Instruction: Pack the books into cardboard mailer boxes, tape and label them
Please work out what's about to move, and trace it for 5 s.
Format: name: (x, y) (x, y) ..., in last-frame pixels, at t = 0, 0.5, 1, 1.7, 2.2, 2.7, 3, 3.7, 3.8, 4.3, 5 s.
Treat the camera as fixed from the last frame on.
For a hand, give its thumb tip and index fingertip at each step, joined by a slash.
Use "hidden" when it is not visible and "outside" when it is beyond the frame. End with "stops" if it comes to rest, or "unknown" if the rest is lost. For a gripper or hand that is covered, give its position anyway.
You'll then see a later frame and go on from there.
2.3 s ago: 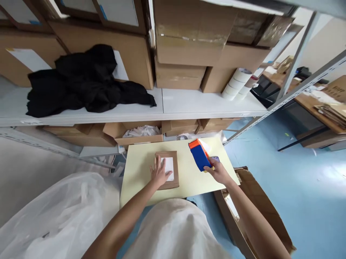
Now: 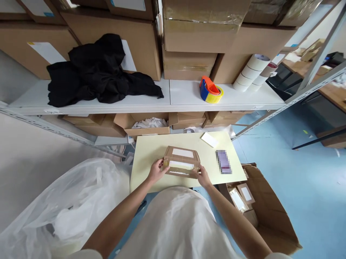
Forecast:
white adhesive label: hidden hidden (210, 138) (208, 141) (213, 134) (198, 132) (201, 133) (196, 135) (199, 138) (198, 150) (184, 166)
left hand: (168, 166)/(166, 161) (169, 161)/(166, 156) (191, 150)/(190, 142) (203, 141)/(198, 142) (210, 140)/(209, 134) (200, 132)/(196, 131) (204, 135)/(203, 131) (194, 127)/(193, 130) (196, 130)/(196, 133) (195, 158)/(192, 158) (185, 168)/(185, 170)
right hand: (193, 171)/(194, 165) (196, 158)/(194, 158) (207, 145)/(208, 139) (210, 148)/(208, 149) (213, 139)/(210, 138) (207, 136)/(205, 136) (206, 137)/(203, 137) (207, 132)/(208, 128) (206, 134)/(204, 130) (196, 160)/(194, 153) (187, 171)/(182, 167)

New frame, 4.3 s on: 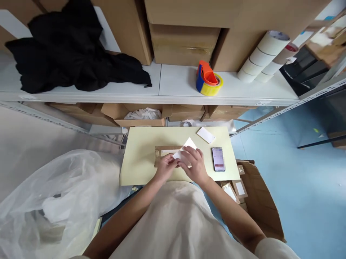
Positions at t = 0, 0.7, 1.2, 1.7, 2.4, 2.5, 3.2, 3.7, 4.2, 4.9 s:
white adhesive label: (185, 150) (166, 168) (165, 168) (165, 166) (167, 163) (166, 162) (184, 158) (175, 162) (177, 155) (173, 168)
white label backing paper: hidden hidden hidden hidden (150, 161) (145, 159) (138, 112) hidden hidden hidden
left hand: (180, 159)/(179, 158) (166, 171)/(167, 173) (166, 173)/(169, 174) (168, 173)/(171, 175) (138, 160)/(140, 162) (133, 156)/(135, 159) (131, 113)/(134, 114) (157, 140)/(155, 135) (167, 166)/(169, 167) (163, 167)/(162, 172)
right hand: (182, 161)/(181, 153) (169, 174)/(165, 168) (168, 175)/(164, 170) (169, 176)/(166, 172) (178, 163)/(178, 167) (177, 162)/(178, 166) (189, 168)/(190, 170) (183, 162)/(183, 167) (180, 168)/(176, 163) (185, 165)/(186, 169)

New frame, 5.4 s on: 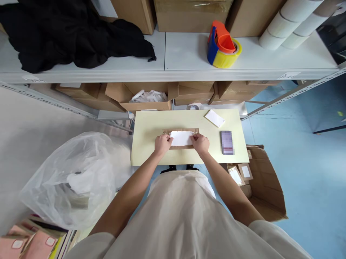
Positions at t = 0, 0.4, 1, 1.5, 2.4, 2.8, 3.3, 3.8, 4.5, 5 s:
taped cardboard mailer box: (181, 139) (181, 139) (181, 139) (181, 139) (181, 138) (184, 142) (242, 181) (274, 193) (246, 176) (246, 176)
white adhesive label: (182, 138) (181, 139) (180, 138) (180, 138) (181, 137) (184, 142) (241, 182) (273, 192) (246, 176) (246, 176)
left hand: (172, 138)/(172, 140) (172, 140)/(164, 133) (179, 147)/(177, 133) (174, 151)/(174, 137) (171, 141)/(166, 136) (173, 145)/(169, 138) (246, 182)/(240, 167) (292, 197)/(285, 183) (197, 164)/(193, 160) (183, 164)/(179, 161)
right hand: (192, 137)/(192, 138) (192, 138)/(193, 138) (182, 145)/(186, 133) (185, 151)/(188, 137) (196, 140)/(197, 135) (201, 147)/(204, 141) (269, 213)/(270, 209) (304, 230)/(307, 230) (231, 165)/(232, 158) (221, 151)/(224, 145)

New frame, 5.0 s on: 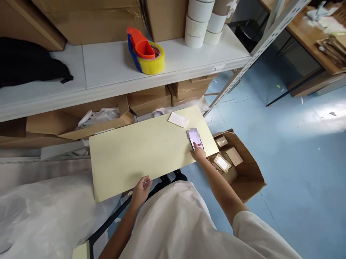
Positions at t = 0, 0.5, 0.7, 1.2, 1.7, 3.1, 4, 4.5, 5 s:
pink book with tree picture on cover: hidden hidden outside outside outside outside outside (120, 192) (131, 171)
left hand: (152, 181)/(150, 177) (149, 179)/(146, 174) (136, 190)/(134, 183) outside outside outside outside (108, 220)/(114, 210) (117, 194)/(121, 187)
right hand: (191, 151)/(194, 143) (184, 150)/(183, 141) (164, 157)/(159, 151) (108, 224)/(103, 227) outside outside outside (114, 186)/(119, 176) (130, 154)/(135, 153)

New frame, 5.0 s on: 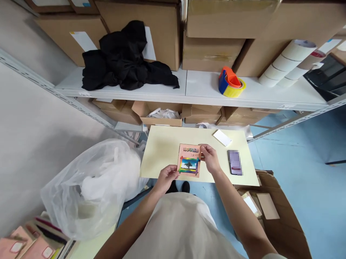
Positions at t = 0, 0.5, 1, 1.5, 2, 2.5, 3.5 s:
pink book with tree picture on cover: (189, 160) (184, 159) (189, 150) (194, 153) (197, 154) (198, 156) (191, 149)
left hand: (179, 172)/(179, 170) (174, 165)/(176, 164) (172, 159)/(181, 159) (185, 165)/(187, 162) (186, 165)/(189, 163) (189, 166)/(193, 167) (182, 157)/(182, 155)
right hand: (201, 146)/(199, 148) (192, 149)/(192, 141) (198, 139)/(199, 141) (206, 138)/(203, 139) (210, 140)/(206, 140) (204, 145)/(201, 138) (201, 150)/(200, 141)

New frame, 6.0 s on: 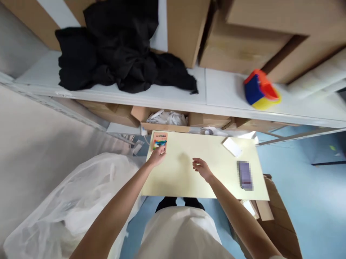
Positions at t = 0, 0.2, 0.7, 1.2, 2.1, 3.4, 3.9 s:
orange and blue tape dispenser with yellow tape: (262, 91) (262, 91) (262, 91) (261, 93) (229, 162) stops
right hand: (193, 164)/(193, 159) (214, 164)/(212, 161) (284, 110)/(282, 105) (271, 94)/(270, 93) (234, 172)/(235, 164) (233, 174)/(234, 166) (224, 175)/(221, 172)

